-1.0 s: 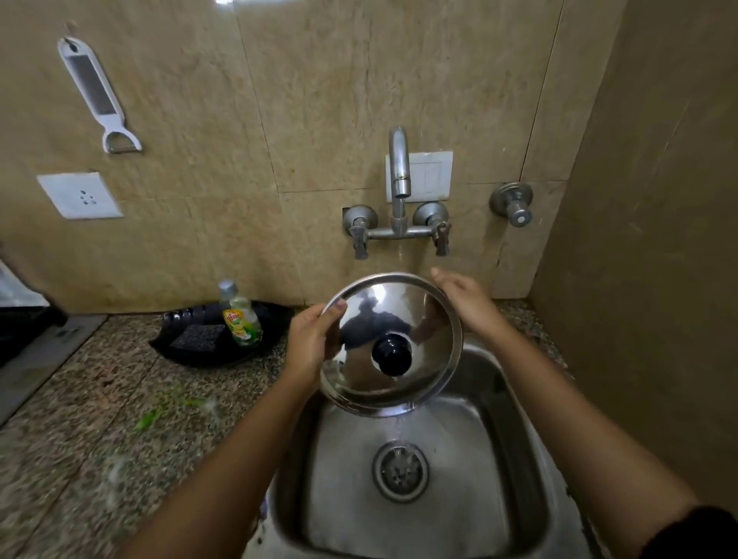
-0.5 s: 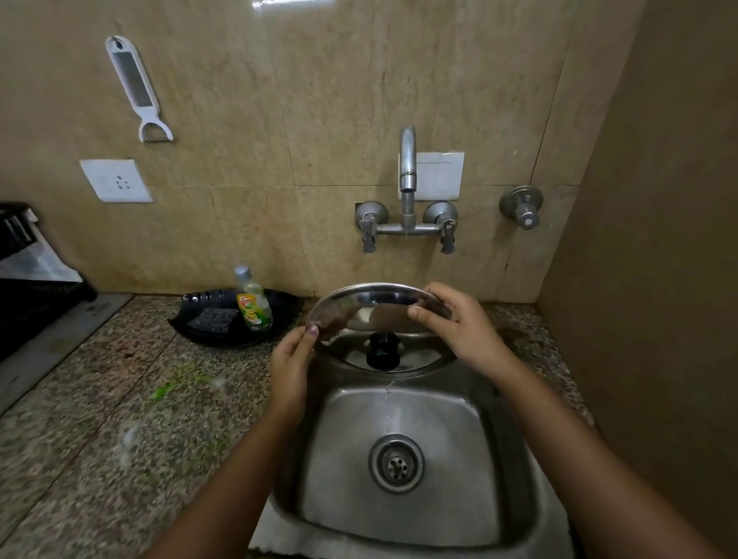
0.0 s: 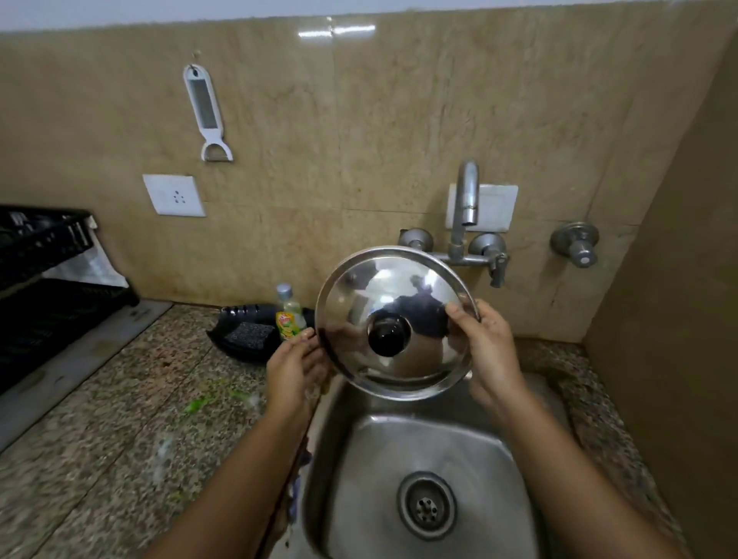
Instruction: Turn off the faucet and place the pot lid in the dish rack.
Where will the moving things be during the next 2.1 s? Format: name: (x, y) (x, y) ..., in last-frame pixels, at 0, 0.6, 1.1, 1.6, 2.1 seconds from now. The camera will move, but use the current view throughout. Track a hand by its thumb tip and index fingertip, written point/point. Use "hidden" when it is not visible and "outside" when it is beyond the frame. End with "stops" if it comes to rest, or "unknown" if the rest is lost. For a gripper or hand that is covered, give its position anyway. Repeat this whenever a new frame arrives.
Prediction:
steel pot lid with black knob: (395, 324) (146, 224) (18, 169) (1, 179) (11, 207)
left hand: (309, 341)/(317, 331) (24, 247)/(44, 241) outside outside outside
right hand: (448, 305)/(445, 303) (190, 220)/(187, 223) (57, 157)/(55, 162) (39, 162)/(32, 169) (42, 184)/(40, 192)

